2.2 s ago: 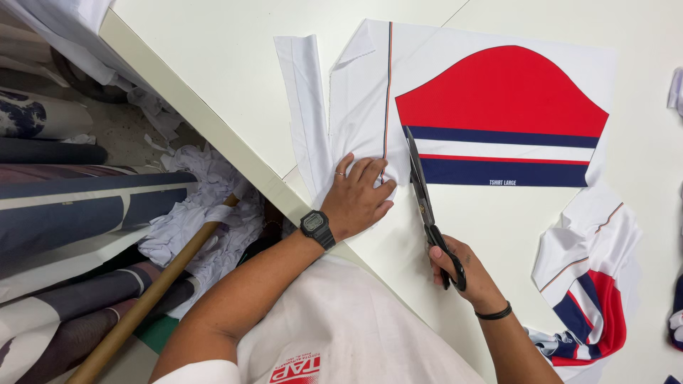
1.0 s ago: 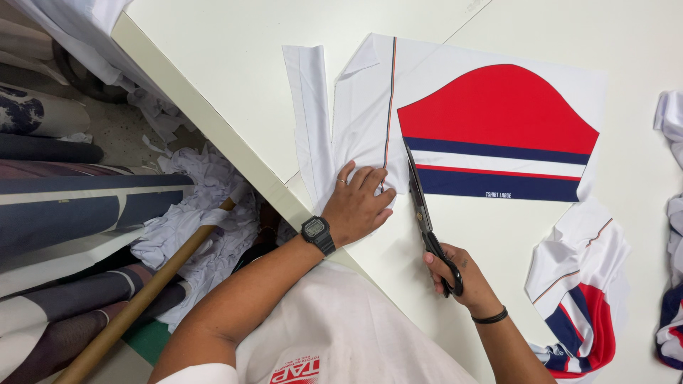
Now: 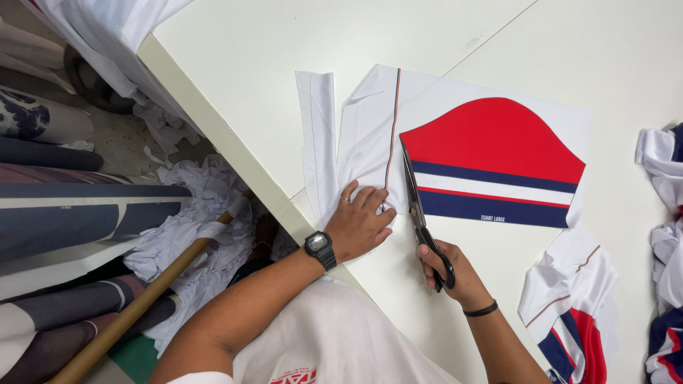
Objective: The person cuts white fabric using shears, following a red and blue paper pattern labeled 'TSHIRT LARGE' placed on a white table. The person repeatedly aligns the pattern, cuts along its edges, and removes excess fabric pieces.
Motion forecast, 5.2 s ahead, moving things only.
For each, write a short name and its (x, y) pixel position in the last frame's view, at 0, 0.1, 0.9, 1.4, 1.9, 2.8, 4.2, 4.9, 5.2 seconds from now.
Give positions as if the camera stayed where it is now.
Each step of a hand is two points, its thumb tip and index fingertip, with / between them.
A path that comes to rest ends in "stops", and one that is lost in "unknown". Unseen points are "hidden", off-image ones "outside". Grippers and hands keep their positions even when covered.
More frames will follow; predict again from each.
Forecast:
black-handled tailor's shears: (418, 217) (418, 214) (458, 237) (554, 207) (555, 31) (463, 287) (430, 282) (439, 256) (440, 251)
red, navy and white sleeve panel: (492, 166) (492, 166) (492, 166) (457, 213) (490, 165) (513, 150) stops
white fabric offcut: (363, 157) (363, 157) (363, 157) (304, 189) (337, 197) (380, 224) (379, 243) stops
left hand: (388, 232)/(390, 213) (387, 231)/(390, 214) (323, 104)/(310, 76) (343, 256)/(353, 238) (388, 220)/(389, 216) (404, 235)/(415, 211) (404, 233)/(413, 215) stops
right hand: (420, 242)/(425, 264) (425, 238)/(426, 260) (439, 275)/(462, 271) (517, 235)/(547, 242) (523, 83)/(556, 91) (460, 325)/(443, 325) (421, 303)/(413, 322) (436, 277)/(429, 300) (437, 275)/(430, 297)

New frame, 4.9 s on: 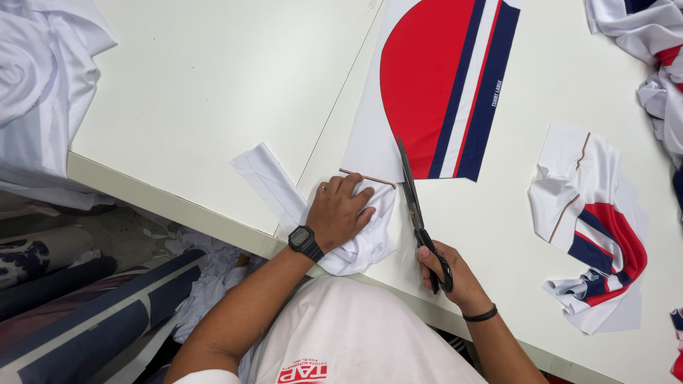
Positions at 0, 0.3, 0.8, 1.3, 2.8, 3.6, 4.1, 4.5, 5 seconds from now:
black-handled tailor's shears: (416, 220) (415, 215) (418, 213) (415, 196) (411, 180) (399, 173) (395, 173) (389, 190) (396, 196)
white fabric offcut: (357, 229) (356, 229) (355, 228) (353, 227) (354, 225) (350, 229) (350, 227) (329, 224) (329, 228)
left hand: (370, 211)/(369, 192) (370, 211)/(369, 191) (368, 211)/(367, 190) (368, 211)/(367, 190) (369, 210)/(367, 190) (366, 208)/(364, 193) (362, 204)/(361, 194) (325, 179)/(322, 170) (378, 145)/(371, 128)
right hand: (420, 243)/(425, 266) (419, 241)/(424, 262) (418, 244)/(429, 260) (420, 221)/(427, 244) (414, 202)/(421, 224) (404, 192)/(408, 213) (399, 194)/(406, 215) (388, 211)/(394, 231) (398, 216)/(395, 238)

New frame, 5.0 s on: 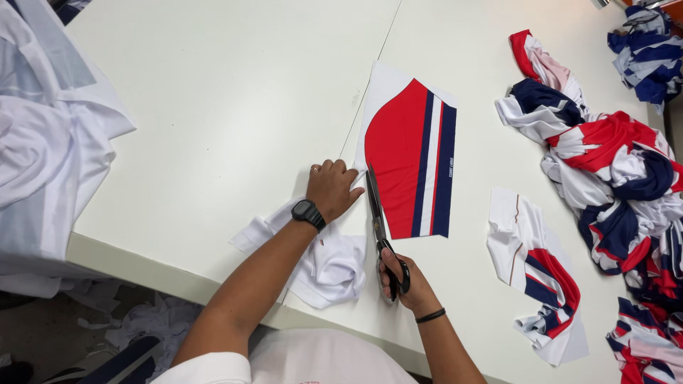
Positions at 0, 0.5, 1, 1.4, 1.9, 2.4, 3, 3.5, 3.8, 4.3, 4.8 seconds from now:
black-handled tailor's shears: (380, 231) (380, 224) (379, 222) (379, 214) (379, 210) (377, 209) (373, 200) (373, 196) (373, 193) (423, 202) (467, 270)
red, navy and white sleeve panel: (411, 160) (411, 160) (411, 160) (411, 160) (411, 160) (411, 160) (411, 160) (411, 160) (411, 160) (434, 160) (439, 220)
white fabric offcut: (326, 263) (328, 263) (329, 261) (332, 260) (333, 260) (332, 259) (333, 257) (333, 254) (334, 251) (326, 253) (319, 287)
left hand: (363, 190)/(356, 177) (355, 188)/(349, 182) (352, 183)/(349, 181) (350, 179)/(347, 179) (351, 177)/(348, 177) (349, 176)/(346, 177) (349, 175)/(346, 176) (348, 174)/(345, 175) (349, 171)/(347, 172) (341, 169)/(341, 159) (322, 260)/(319, 245)
right hand: (385, 248)/(383, 270) (384, 243)/(386, 264) (380, 244)/(386, 264) (385, 233)/(383, 253) (380, 229)/(382, 249) (379, 228)/(376, 248) (372, 216)/(371, 239) (373, 212)/(371, 235) (370, 208)/(371, 231) (400, 242)/(430, 236) (447, 311)/(471, 318)

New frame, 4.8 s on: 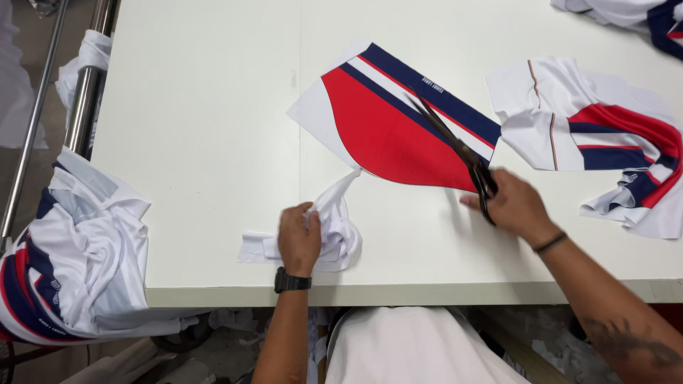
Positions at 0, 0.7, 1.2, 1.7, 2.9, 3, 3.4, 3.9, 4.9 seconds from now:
black-handled tailor's shears: (465, 155) (411, 199) (408, 192) (402, 195) (396, 189) (395, 189) (393, 194) (389, 186) (383, 184)
red, navy and white sleeve panel: (408, 126) (398, 107) stops
white fabric offcut: (328, 235) (309, 220) (304, 221) (303, 221) (303, 220) (302, 220) (305, 220) (335, 214) (336, 219)
left hand: (317, 213)/(311, 203) (356, 173)/(356, 170) (354, 171)/(353, 168) (352, 169)/(352, 169) (350, 168)/(349, 169) (350, 169)/(349, 170) (349, 167)/(349, 168) (335, 162)/(335, 163) (322, 160)/(322, 159)
right hand: (464, 202)/(495, 196) (421, 221)/(442, 237) (416, 213)/(438, 226) (410, 216)/(430, 232) (410, 204)/(426, 222) (408, 205)/(425, 223) (401, 212)/(421, 227) (400, 202)/(413, 221) (392, 196)/(404, 215)

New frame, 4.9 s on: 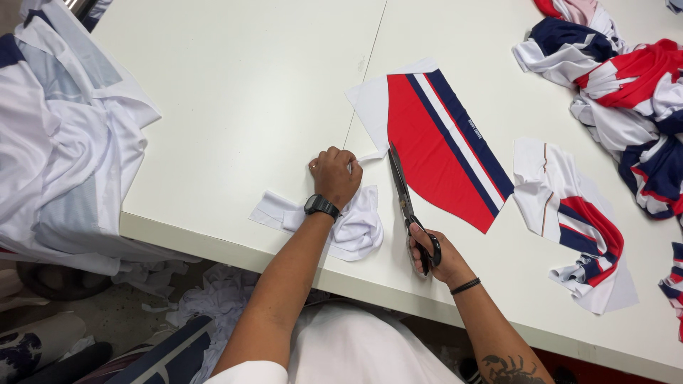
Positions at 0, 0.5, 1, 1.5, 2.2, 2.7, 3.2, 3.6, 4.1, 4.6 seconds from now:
black-handled tailor's shears: (407, 208) (403, 202) (404, 197) (399, 191) (398, 182) (397, 184) (397, 170) (397, 167) (396, 164) (397, 150)
left hand: (354, 163)/(353, 163) (354, 161)/(353, 161) (343, 153)/(343, 153) (344, 152)/(344, 153) (342, 145)/(342, 147) (342, 144)/(342, 146) (342, 141)/(341, 141) stops
right hand: (413, 223)/(414, 244) (403, 217)/(410, 238) (405, 211)/(406, 234) (397, 206)/(402, 228) (397, 192)/(399, 216) (392, 193)/(397, 216) (394, 177)/(394, 203) (395, 172)/(394, 199) (395, 170)/(394, 196) (397, 156)/(396, 182)

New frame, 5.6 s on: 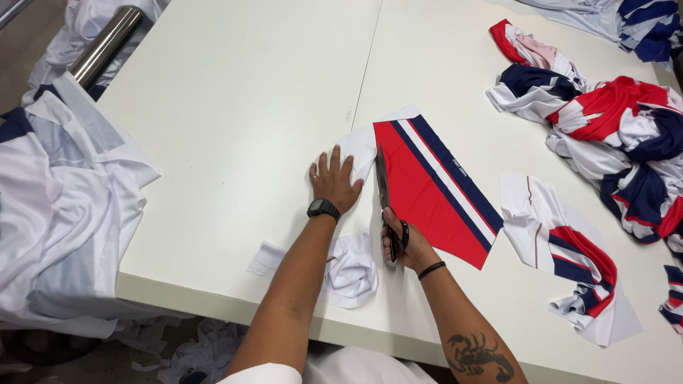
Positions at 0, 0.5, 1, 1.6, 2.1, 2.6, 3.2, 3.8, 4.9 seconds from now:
black-handled tailor's shears: (384, 199) (384, 185) (382, 179) (386, 178) (387, 177) (382, 165) (382, 165) (427, 244) (443, 248)
red, navy and white sleeve panel: (432, 191) (432, 191) (432, 191) (432, 191) (432, 191) (432, 191) (432, 191) (426, 205) (419, 246)
white fabric offcut: (344, 263) (347, 264) (346, 264) (346, 263) (345, 264) (344, 264) (344, 264) (303, 301) hidden
right hand: (385, 206)/(386, 231) (386, 191)/(387, 216) (383, 185)/(386, 210) (384, 188)/(393, 209) (389, 184)/(394, 207) (384, 171)/(389, 195) (379, 172)/(388, 192) (423, 279)/(451, 262) (457, 282)/(472, 251)

